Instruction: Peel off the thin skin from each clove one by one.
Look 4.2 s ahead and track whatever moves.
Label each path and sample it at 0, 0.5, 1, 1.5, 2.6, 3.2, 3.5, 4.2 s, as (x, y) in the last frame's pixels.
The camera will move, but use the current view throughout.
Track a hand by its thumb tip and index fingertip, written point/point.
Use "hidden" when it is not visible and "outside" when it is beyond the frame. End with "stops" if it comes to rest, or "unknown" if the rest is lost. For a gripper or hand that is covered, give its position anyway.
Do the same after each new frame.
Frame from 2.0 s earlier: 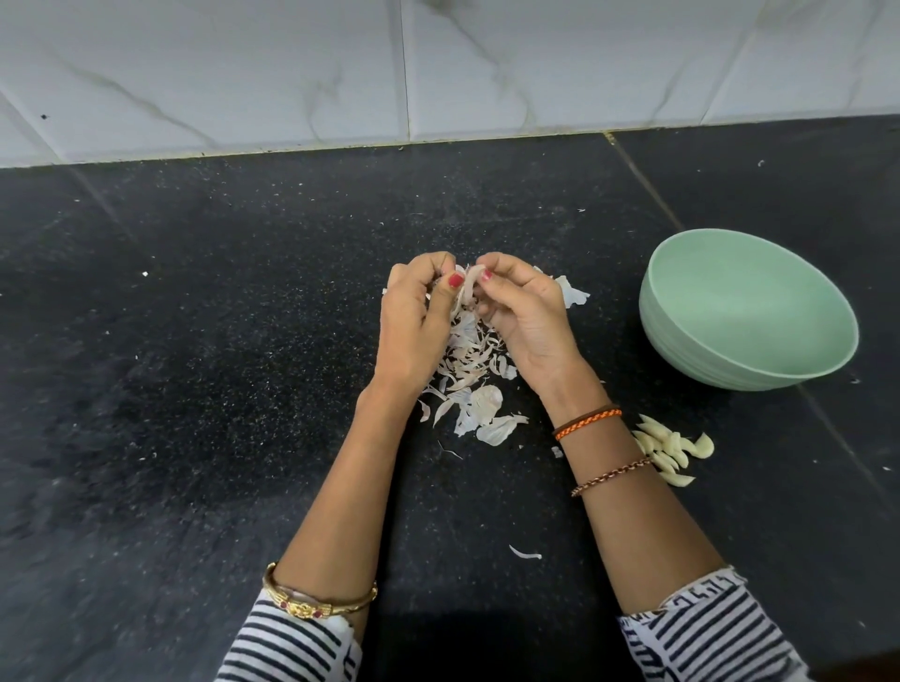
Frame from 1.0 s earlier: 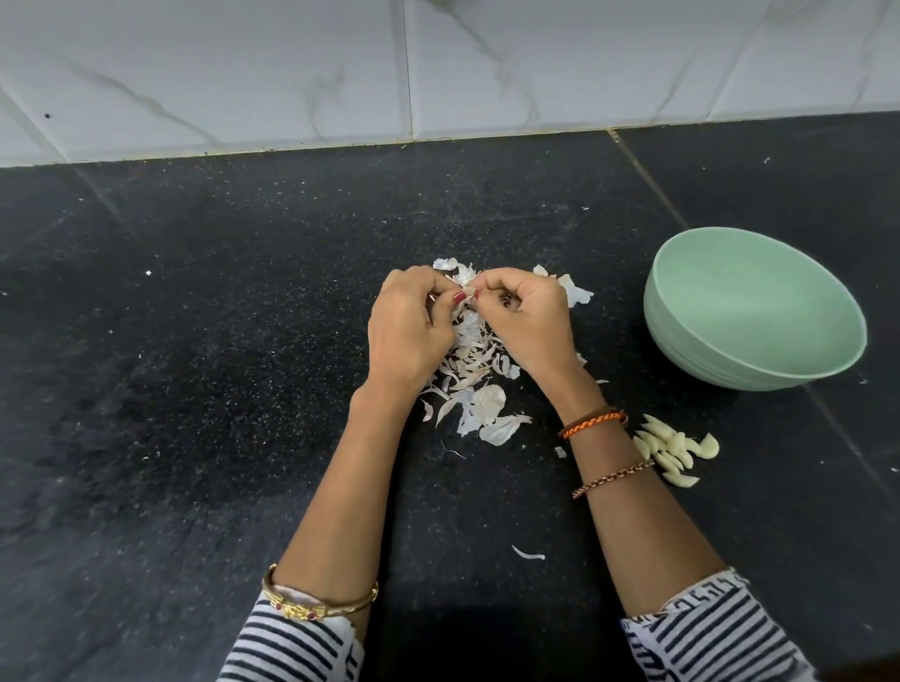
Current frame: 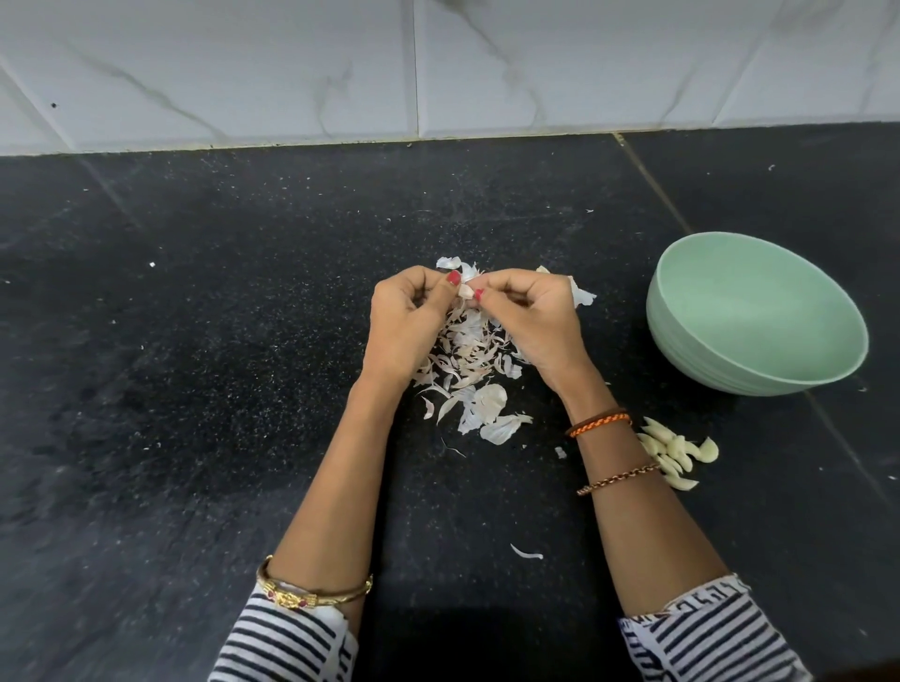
garlic clove: (465, 291) (463, 296) (462, 279) (478, 271) (469, 291) (469, 289) (468, 290) (462, 281)
left hand: (455, 272)/(461, 296) (452, 280)/(454, 306) (448, 263)/(454, 291) (453, 270)/(456, 283) (462, 285)/(472, 285) stops
right hand: (473, 293)/(462, 285) (473, 299)/(464, 307) (465, 287)/(475, 285) (476, 274)/(464, 272) (477, 281)/(483, 297) (476, 279)/(490, 302) (475, 281)/(488, 302) (467, 287)/(471, 286)

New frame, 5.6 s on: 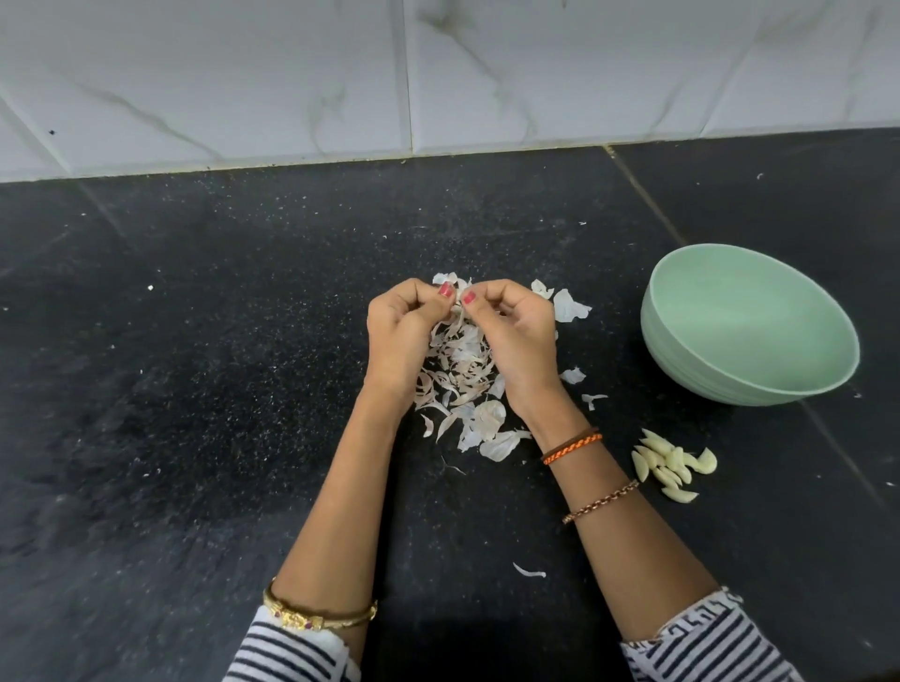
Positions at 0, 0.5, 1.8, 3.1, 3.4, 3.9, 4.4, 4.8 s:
left hand: (450, 289)/(450, 313) (449, 290)/(438, 321) (442, 275)/(443, 308) (463, 279)/(455, 322) (463, 281)/(478, 298) (452, 276)/(473, 311) (436, 271)/(450, 298) (441, 276)/(453, 287)
right hand: (462, 295)/(456, 295) (471, 292)/(467, 306) (489, 296)/(466, 272) (484, 289)/(470, 305) (493, 294)/(483, 300) (476, 288)/(469, 297) (493, 289)/(486, 287) (450, 307)/(460, 295)

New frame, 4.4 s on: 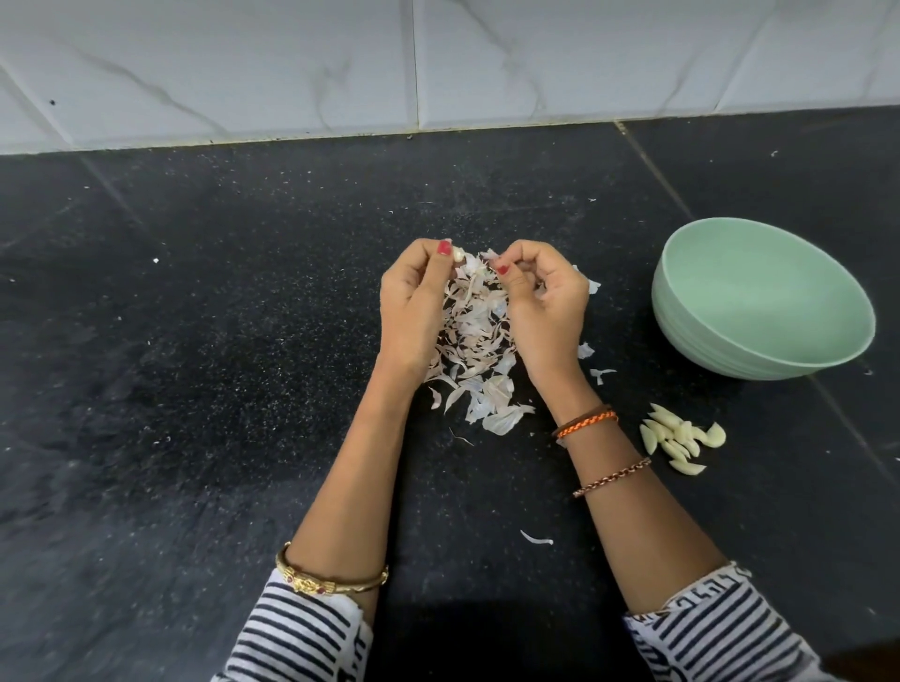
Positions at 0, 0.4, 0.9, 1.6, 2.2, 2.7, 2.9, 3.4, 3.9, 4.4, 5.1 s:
garlic clove: (457, 255) (461, 262) (469, 267) (506, 266) (667, 400) (683, 422) hidden hidden hidden hidden hidden
left hand: (444, 243)/(459, 270) (450, 248)/(462, 258) (455, 264)/(469, 269) (457, 291)/(473, 275) (476, 309)/(496, 295) (461, 324)/(480, 300) (451, 321)/(470, 301) (415, 289)/(419, 263) (404, 288)/(412, 251) (422, 298)/(430, 286) (461, 278)/(469, 270)
right hand: (502, 262)/(496, 259) (458, 280)/(468, 267) (476, 265)/(473, 260) (513, 249)/(510, 284) (667, 401)/(655, 380) (700, 439)/(673, 403) (705, 449)/(701, 388) (531, 310)/(533, 260) (461, 284)/(459, 251) (517, 271)/(513, 233) (466, 284)/(463, 223)

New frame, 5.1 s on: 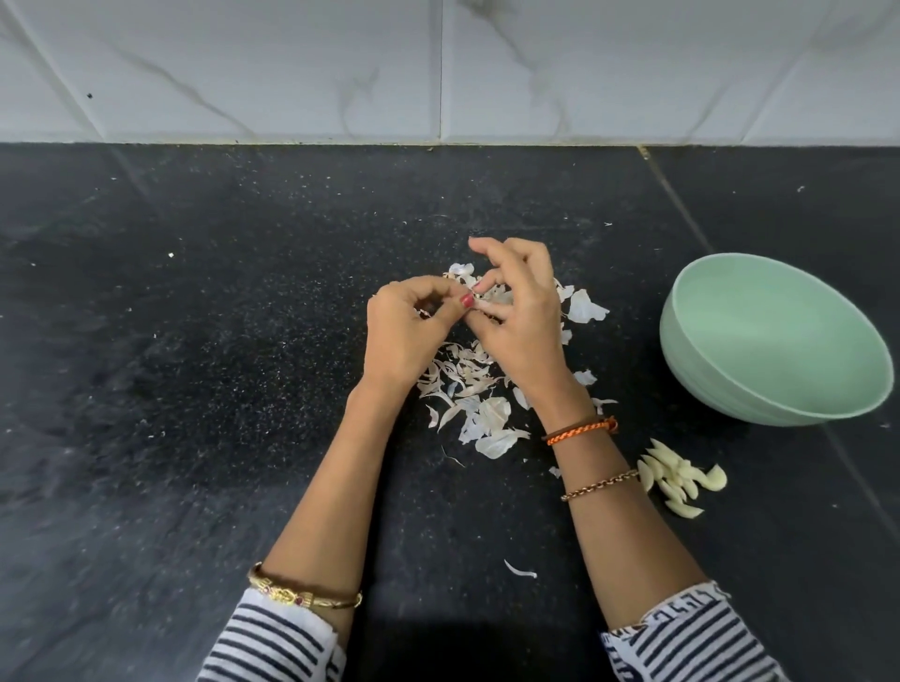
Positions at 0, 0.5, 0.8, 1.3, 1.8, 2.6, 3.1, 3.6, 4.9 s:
garlic clove: (478, 301) (455, 286) (463, 283) (479, 289) (471, 282) stops
left hand: (467, 295)/(475, 288) (439, 279)/(452, 285) (442, 270)/(456, 285) (444, 288)/(459, 278) (458, 288)/(459, 280) (456, 285)/(468, 284) (455, 282)/(472, 287) (462, 283)/(470, 280) (461, 287)/(453, 273)
right hand: (472, 301)/(472, 241) (475, 296)/(481, 267) (481, 282)/(477, 257) (491, 282)/(501, 257) (476, 283)/(481, 267) (466, 293)/(472, 272) (469, 290)/(473, 273) (481, 284)/(480, 259) (474, 286)/(470, 271)

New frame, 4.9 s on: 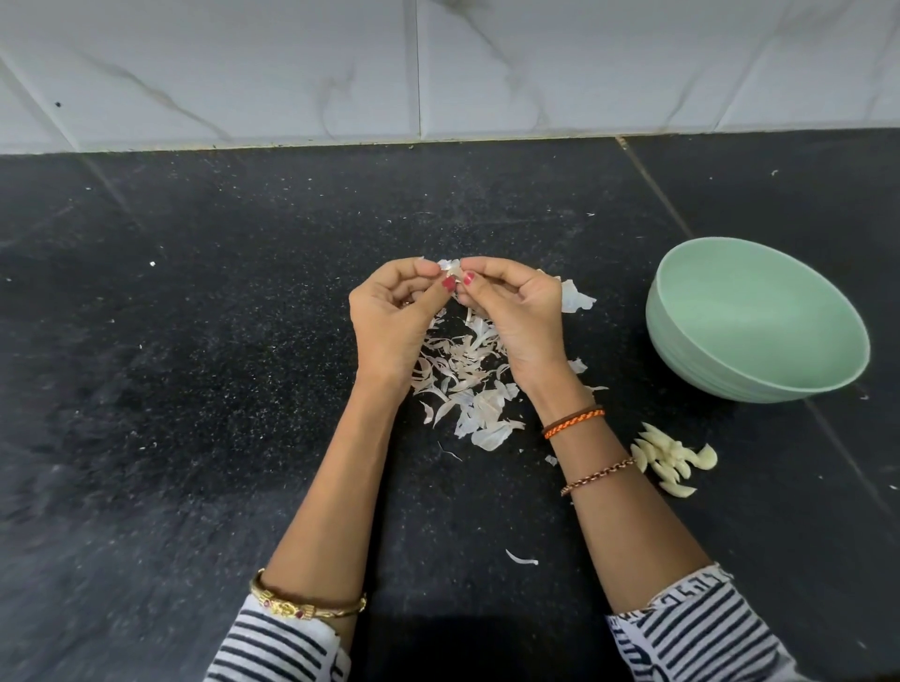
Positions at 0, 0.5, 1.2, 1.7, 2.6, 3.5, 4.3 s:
garlic clove: (456, 277) (454, 285) (484, 268) (455, 284) (471, 274) (466, 288) (465, 298)
left hand: (449, 282)/(440, 269) (447, 291)/(436, 279) (412, 278)/(426, 265) (443, 291)/(450, 275) (414, 281)/(415, 266) (453, 292)/(463, 294) (454, 303)/(456, 322)
right hand: (461, 281)/(457, 265) (456, 290)/(458, 264) (487, 276)/(480, 253) (469, 284)/(460, 268) (475, 278)/(470, 263) (468, 280)/(465, 275) (468, 287)/(463, 266)

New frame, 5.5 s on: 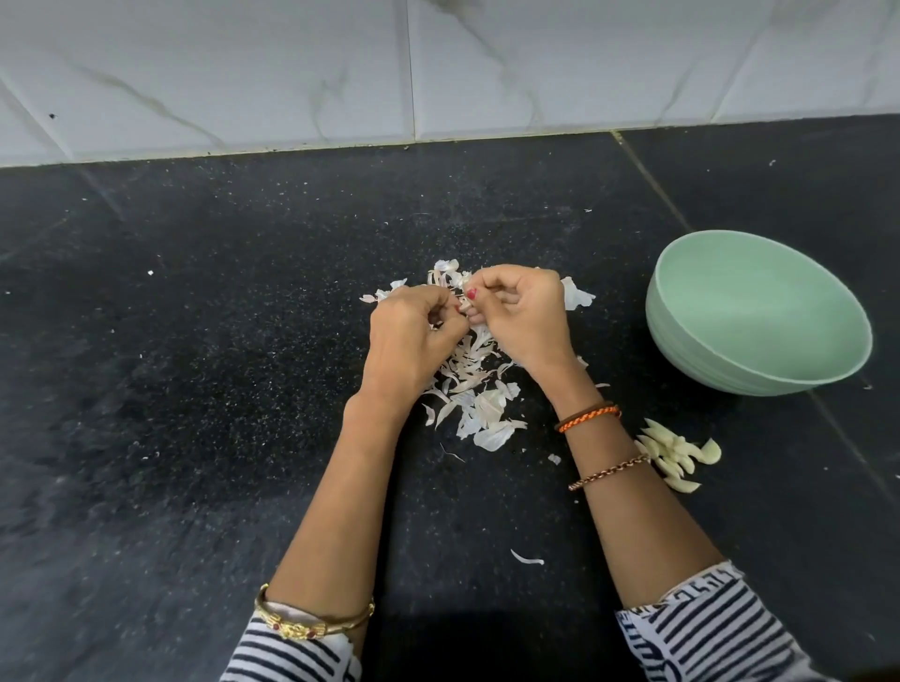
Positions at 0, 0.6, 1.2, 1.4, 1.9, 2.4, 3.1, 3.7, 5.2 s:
garlic clove: (464, 301) (465, 287) (471, 277) (463, 278) (455, 282) (454, 285) (468, 277) (452, 289) (470, 280)
left hand: (459, 306)/(459, 319) (448, 284)/(460, 303) (456, 289)/(459, 276) (461, 286)/(469, 279) (447, 281)/(451, 278) (453, 283)/(461, 277) (436, 280)/(447, 282) (447, 292)/(453, 288) (466, 279)/(472, 282)
right hand: (473, 289)/(461, 286) (469, 278)/(462, 275) (485, 268)/(484, 253) (472, 278)/(472, 262) (460, 286)/(456, 269) (454, 294)/(452, 262) (466, 284)/(453, 260) (456, 301)/(455, 273) (470, 274)/(460, 262)

